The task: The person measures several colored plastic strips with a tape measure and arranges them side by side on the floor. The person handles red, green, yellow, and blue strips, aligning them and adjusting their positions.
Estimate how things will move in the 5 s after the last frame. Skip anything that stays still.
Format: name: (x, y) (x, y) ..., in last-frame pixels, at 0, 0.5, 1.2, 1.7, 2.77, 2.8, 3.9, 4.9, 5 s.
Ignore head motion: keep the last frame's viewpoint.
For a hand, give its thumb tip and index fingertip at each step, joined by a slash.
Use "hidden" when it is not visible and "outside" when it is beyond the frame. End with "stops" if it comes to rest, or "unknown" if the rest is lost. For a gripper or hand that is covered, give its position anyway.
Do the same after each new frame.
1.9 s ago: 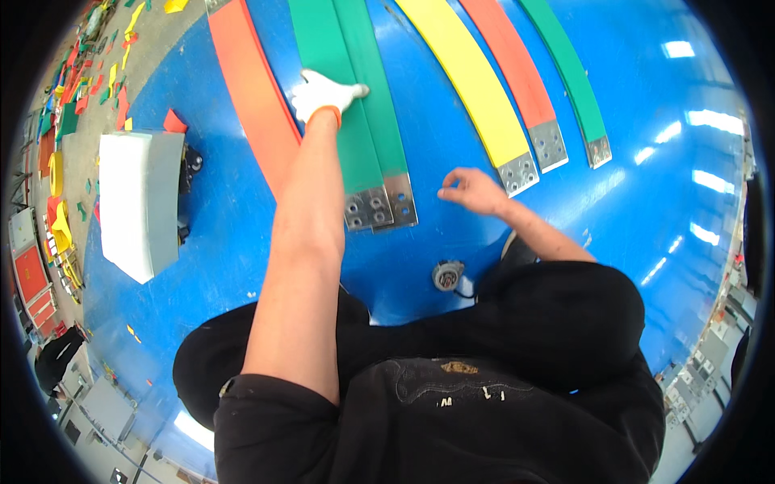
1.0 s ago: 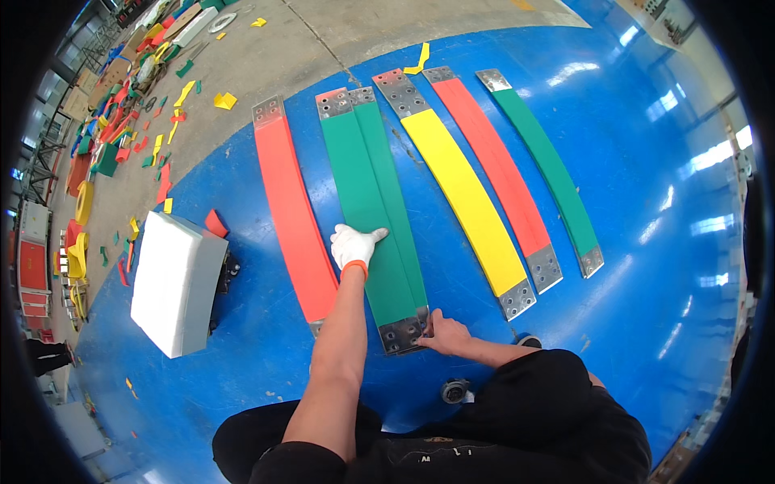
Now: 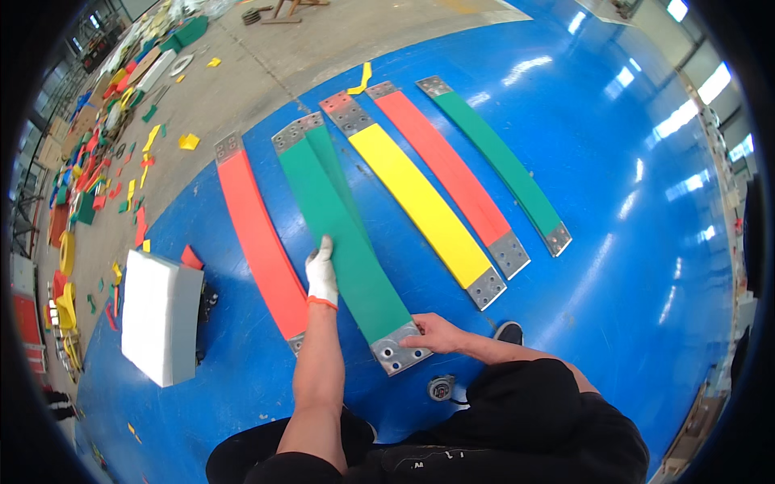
wide green strip with metal ends: (335, 230) (331, 237) (183, 300) (220, 290) (328, 235) (330, 235) (341, 220) stops
left hand: (327, 238)/(333, 240) (275, 231)/(312, 207) (158, 379)/(101, 297) (128, 465)/(81, 397) (356, 376)/(341, 350) (360, 374)/(344, 349) (352, 325)/(329, 331) (310, 213)/(288, 198) (207, 224)/(191, 191)
right hand: (400, 342)/(392, 330) (482, 329)/(485, 319) (343, 186)/(311, 246) (344, 169)/(349, 186) (318, 169)/(315, 178) (318, 168)/(315, 177) (364, 251)/(370, 242) (351, 284)/(362, 266) (342, 280)/(352, 260)

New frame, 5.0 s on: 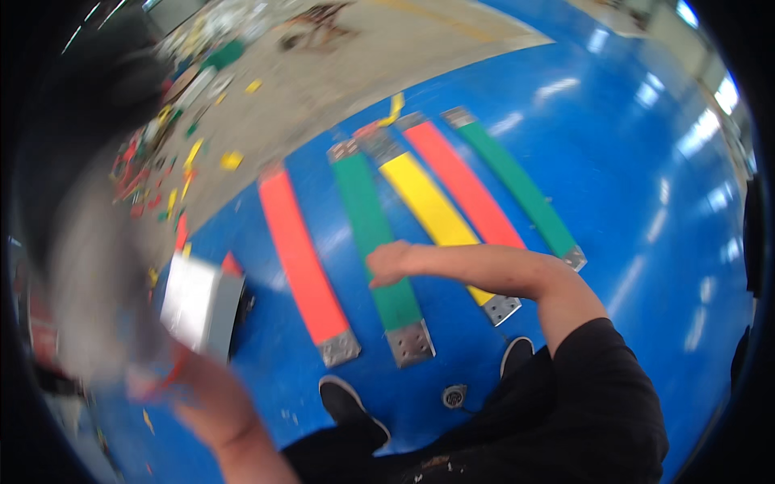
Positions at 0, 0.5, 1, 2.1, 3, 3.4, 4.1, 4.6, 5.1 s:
stack of wide red strips with metal ends: (299, 257) (299, 257) (299, 257) (299, 257) (301, 255) (309, 253) stops
left hand: (274, 231)/(257, 205) (202, 272)/(193, 241) (208, 261)/(195, 229) (101, 359)/(69, 339) (349, 366)/(316, 331) (356, 365)/(325, 353) (357, 368)/(331, 354) (355, 360)/(335, 350) (353, 367)/(337, 359)
right hand: (372, 291)/(382, 274) (425, 358)/(419, 347) (450, 315)/(463, 302) (459, 398)/(462, 384) (389, 391)/(398, 384) (360, 361)/(365, 350) (356, 360)/(370, 344) (358, 354)/(368, 336) (354, 358)/(370, 346)

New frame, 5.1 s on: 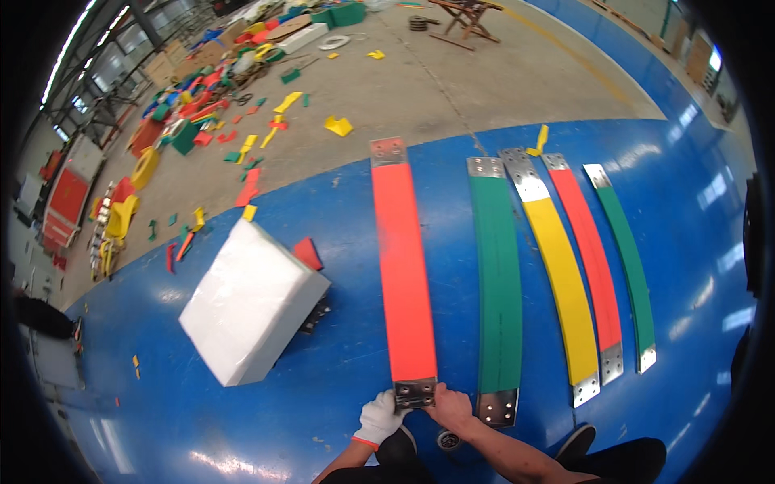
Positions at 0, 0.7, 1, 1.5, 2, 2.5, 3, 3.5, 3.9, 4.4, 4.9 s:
tape measure: (449, 440) (449, 440) (449, 440) (458, 437) (438, 429) (455, 440) outside (432, 465) outside (422, 479) (420, 476)
left hand: (412, 409)/(396, 396) (398, 408)/(384, 390) (390, 397)/(374, 382) (462, 443)/(453, 422) (426, 421)/(429, 411) (425, 404)/(429, 389) (410, 262)/(413, 261) (419, 373)/(424, 378) (402, 276)/(406, 280) stops
right hand: (421, 403)/(442, 395) (448, 437)/(463, 425) (453, 470)/(471, 451) (449, 454)/(464, 443) (426, 445)/(436, 407) (443, 427)/(437, 436) (460, 472)/(449, 480) (432, 444)/(421, 452) (428, 469)/(422, 474) (425, 458)/(420, 465) (419, 459)/(415, 463)

